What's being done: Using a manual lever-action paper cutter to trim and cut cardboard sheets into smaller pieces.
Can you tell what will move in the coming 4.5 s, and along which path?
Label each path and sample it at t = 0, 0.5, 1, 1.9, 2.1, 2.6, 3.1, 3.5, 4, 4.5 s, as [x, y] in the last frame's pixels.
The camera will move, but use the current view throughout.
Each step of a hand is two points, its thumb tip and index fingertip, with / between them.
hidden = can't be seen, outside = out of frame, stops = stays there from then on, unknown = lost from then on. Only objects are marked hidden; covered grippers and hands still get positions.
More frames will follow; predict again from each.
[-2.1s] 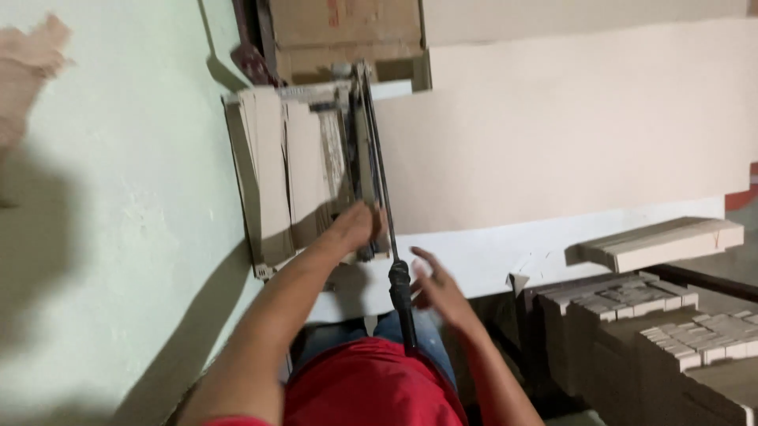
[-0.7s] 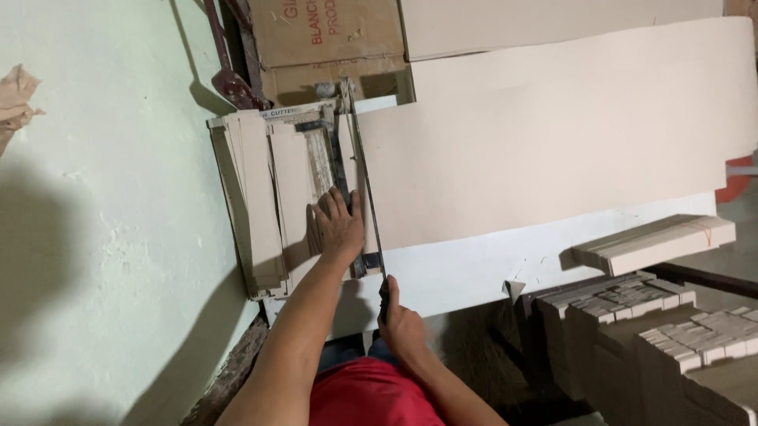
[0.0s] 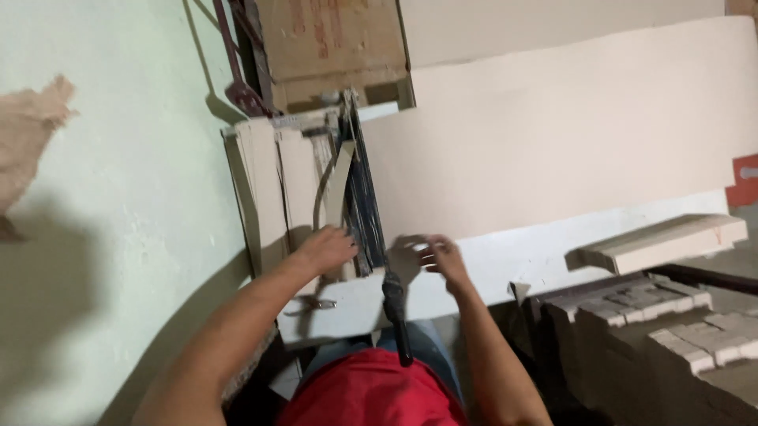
long beige cardboard sheet: [547, 160] [544, 161] [545, 174] [526, 166] [526, 171] [530, 167] [543, 181] [537, 184] [513, 165] [513, 165]
narrow cardboard strip: [338, 195] [299, 197] [297, 193] [297, 193] [297, 193] [297, 193] [297, 193] hidden hidden hidden
narrow cardboard strip: hidden hidden hidden hidden hidden [358, 178] [360, 196] [297, 203] [296, 196] [296, 196]
left hand: [343, 244]/[345, 243] [312, 251]/[311, 245] [322, 242]/[320, 230] [359, 244]/[357, 195] [365, 246]/[356, 194] [365, 244]/[357, 196] [356, 221]/[365, 219] [315, 263]/[321, 252] [372, 240]/[357, 193] [363, 245]/[355, 190]
right hand: [424, 233]/[424, 236] [392, 247]/[388, 232] [456, 242]/[458, 247] [383, 312]/[390, 273] [379, 306]/[390, 272] [383, 311]/[395, 275] [415, 280]/[412, 267] [467, 245]/[468, 251] [440, 236]/[439, 237] [358, 323]/[394, 271]

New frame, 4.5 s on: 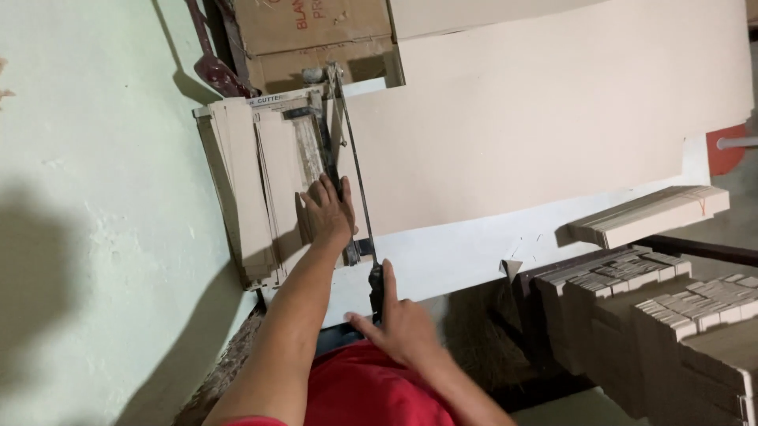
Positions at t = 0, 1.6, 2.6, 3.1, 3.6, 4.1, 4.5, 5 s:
long beige cardboard sheet: [513, 148] [506, 150] [509, 156] [515, 168] [492, 156] [494, 154] [505, 158] [509, 161]
narrow cardboard strip: hidden hidden [350, 176] [287, 188] [284, 185] [284, 185] [284, 185] hidden
narrow cardboard strip: hidden hidden hidden hidden hidden [347, 167] [351, 176] [281, 186]
left hand: [356, 233]/[345, 177] [360, 229]/[346, 179] [345, 202]/[358, 198] [314, 246]/[314, 244] [363, 237]/[345, 183] [357, 235]/[347, 183] [361, 234]/[364, 211] [309, 247]/[306, 244]
right hand: [355, 315]/[390, 260] [432, 222]/[430, 227] [390, 269]/[396, 253] [458, 229]/[462, 241] [417, 229]/[420, 241] [377, 297]/[386, 259] [398, 277]/[401, 259] [467, 223]/[469, 231]

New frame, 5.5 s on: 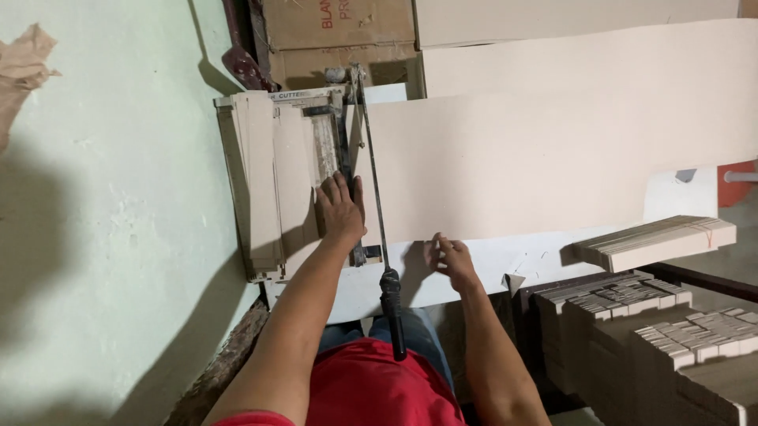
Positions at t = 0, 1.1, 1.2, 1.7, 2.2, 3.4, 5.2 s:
narrow cardboard strip: hidden [357, 184] [334, 186] [298, 178] [298, 178] hidden hidden
narrow cardboard strip: hidden hidden hidden hidden hidden [322, 189] [296, 188]
left hand: [367, 230]/[350, 198] [351, 208]/[349, 210] [328, 220]/[323, 223] [361, 231]/[354, 193] [364, 235]/[359, 177] [345, 251]/[342, 253] [360, 252]/[351, 254]
right hand: [434, 236]/[434, 245] [450, 240]/[440, 248] [470, 234]/[463, 243] [444, 234]/[443, 237] [363, 303]/[394, 256] [468, 223]/[470, 235] [435, 262]/[432, 260]

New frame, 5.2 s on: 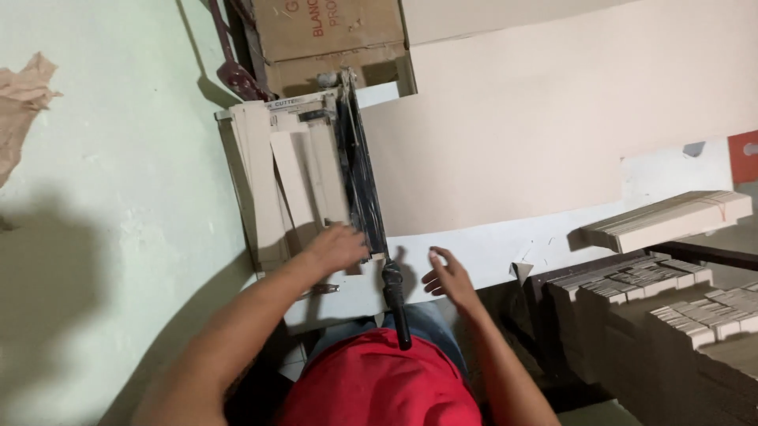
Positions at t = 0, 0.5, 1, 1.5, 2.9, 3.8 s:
long beige cardboard sheet: [497, 156] [496, 168] [476, 156] [474, 149] [484, 164] hidden
narrow cardboard strip: [329, 183] [293, 178] [294, 176] [294, 176] hidden hidden
left hand: [360, 247]/[352, 250] [329, 229]/[318, 211] [371, 223]/[356, 182] [367, 227]/[355, 179] [318, 253]/[327, 241] [329, 261]/[319, 230]
right hand: [431, 251]/[430, 250] [475, 223]/[476, 230] [441, 221]/[438, 231] [383, 293]/[392, 255] [494, 221]/[499, 225] unknown

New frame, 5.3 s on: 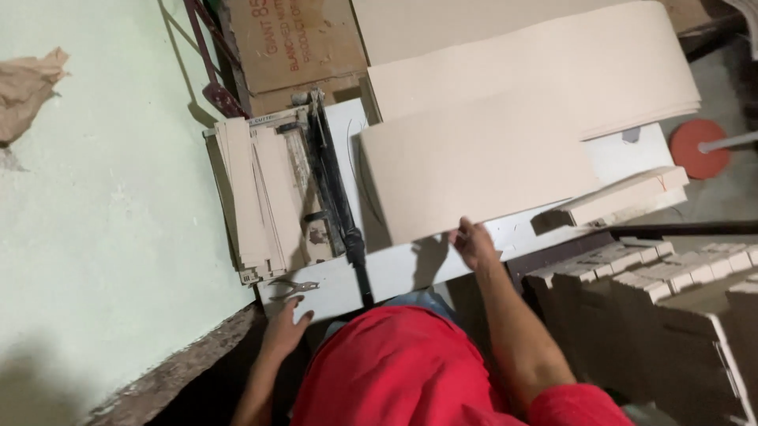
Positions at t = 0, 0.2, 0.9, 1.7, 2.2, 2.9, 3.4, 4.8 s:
long beige cardboard sheet: [476, 163] [443, 194] [448, 165] [425, 170] [394, 131] [397, 129] [403, 126] [406, 126]
narrow cardboard strip: hidden hidden hidden hidden hidden hidden [333, 170] [272, 178]
left hand: [312, 312]/[304, 299] [314, 325]/[310, 309] [324, 263]/[318, 251] [326, 233]/[321, 221] [336, 211]/[327, 173] [333, 220]/[326, 179] [345, 220]/[339, 200] [341, 217]/[326, 178]
right hand: [464, 218]/[467, 223] [444, 245]/[449, 255] [436, 233]/[441, 238] [424, 241]/[431, 242] [399, 211]/[402, 213] [338, 266]/[358, 228] [340, 258]/[368, 227] [335, 253]/[357, 226]

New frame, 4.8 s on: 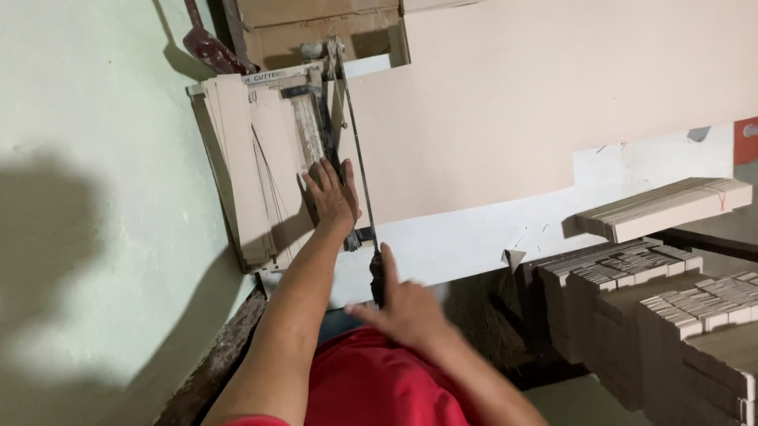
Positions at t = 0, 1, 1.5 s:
narrow cardboard strip: hidden [304, 160] [281, 164]
left hand: [359, 215]/[344, 166] [351, 228]/[346, 231] [288, 195]/[283, 172]
right hand: [361, 290]/[385, 249] [367, 292]/[382, 254] [383, 263]/[379, 243]

